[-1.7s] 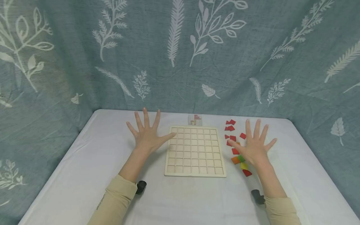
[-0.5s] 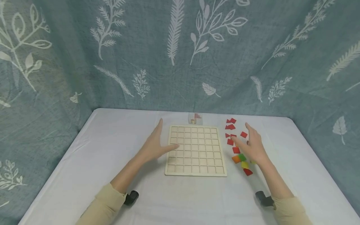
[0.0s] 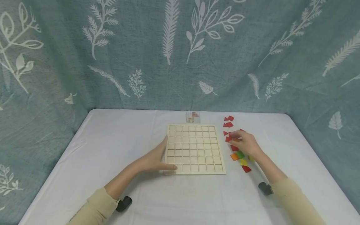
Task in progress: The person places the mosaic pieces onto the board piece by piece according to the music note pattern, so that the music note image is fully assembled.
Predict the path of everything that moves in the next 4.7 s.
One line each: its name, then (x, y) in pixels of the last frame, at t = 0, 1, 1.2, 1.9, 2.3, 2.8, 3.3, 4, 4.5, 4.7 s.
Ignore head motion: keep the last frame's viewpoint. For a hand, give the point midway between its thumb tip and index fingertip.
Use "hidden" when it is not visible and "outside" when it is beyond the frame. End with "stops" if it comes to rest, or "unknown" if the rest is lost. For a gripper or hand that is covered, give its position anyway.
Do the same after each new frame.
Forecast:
red square tile: (228, 139) (210, 127) (198, 126) (192, 127) stops
red triangle tile: (226, 133) (226, 133) (226, 133) (226, 133) (226, 133) (226, 133) (225, 130) (201, 127) (198, 127) (198, 127)
right hand: (220, 138) (203, 128) (191, 127) (188, 127) (203, 123) (218, 130) (217, 131) (195, 127) (191, 127) (194, 123)

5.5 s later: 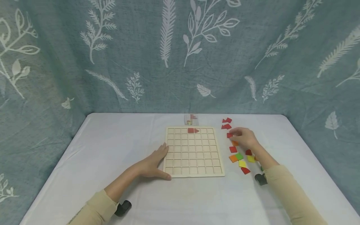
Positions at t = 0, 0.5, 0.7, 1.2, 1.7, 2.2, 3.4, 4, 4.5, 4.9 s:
red square tile: (229, 135) (227, 132) (223, 129) (199, 132) (191, 135) stops
red square tile: (240, 133) (240, 133) (240, 133) (240, 133) (240, 133) (240, 133) (238, 133) (216, 130) (200, 133) (198, 133)
right hand: (221, 134) (219, 131) (214, 129) (192, 132) (184, 136) (195, 130) (230, 132) (209, 130) (193, 133) (192, 132)

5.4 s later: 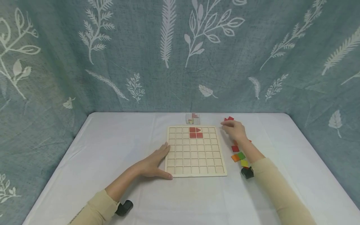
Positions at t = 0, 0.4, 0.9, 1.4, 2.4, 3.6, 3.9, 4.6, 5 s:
red triangle tile: (225, 127) (225, 127) (224, 128) (211, 133) (205, 137) stops
red square tile: (230, 127) (230, 127) (230, 127) (230, 127) (230, 127) (228, 127) (218, 128) (194, 143) (193, 142)
right hand: (214, 124) (218, 127) (216, 127) (203, 133) (198, 136) (221, 127) (209, 129) (186, 142) (186, 142)

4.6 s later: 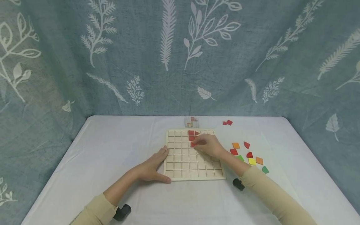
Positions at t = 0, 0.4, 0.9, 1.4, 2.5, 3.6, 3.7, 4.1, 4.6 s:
red square tile: (229, 122) (229, 122) (229, 122) (229, 122) (217, 128) (198, 144) stops
right hand: (185, 144) (185, 144) (207, 125) (223, 122) (210, 128) (191, 144) (190, 144) (191, 144) (211, 137)

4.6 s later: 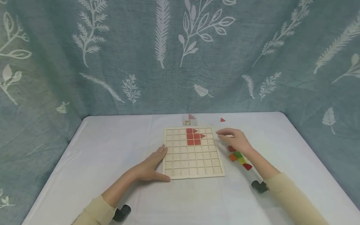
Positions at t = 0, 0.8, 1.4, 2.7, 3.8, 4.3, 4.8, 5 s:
red square tile: (231, 149) (231, 149) (228, 144) (205, 142) stops
red triangle tile: (223, 120) (223, 120) (223, 120) (223, 120) (222, 120) (221, 119) (211, 137) (212, 141)
right hand: (209, 134) (225, 146) (220, 144) (203, 131) (214, 120) (213, 120) (203, 137) (202, 141)

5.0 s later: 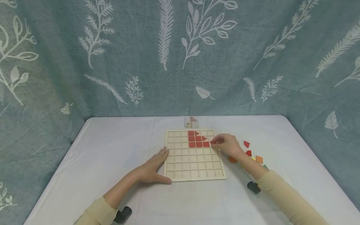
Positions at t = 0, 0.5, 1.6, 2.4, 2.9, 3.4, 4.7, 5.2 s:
orange square tile: (232, 159) (232, 159) (232, 159) (232, 156) (211, 150) (195, 151) stops
right hand: (204, 143) (203, 143) (228, 147) (223, 155) (203, 150) (188, 150) (226, 149) (229, 155)

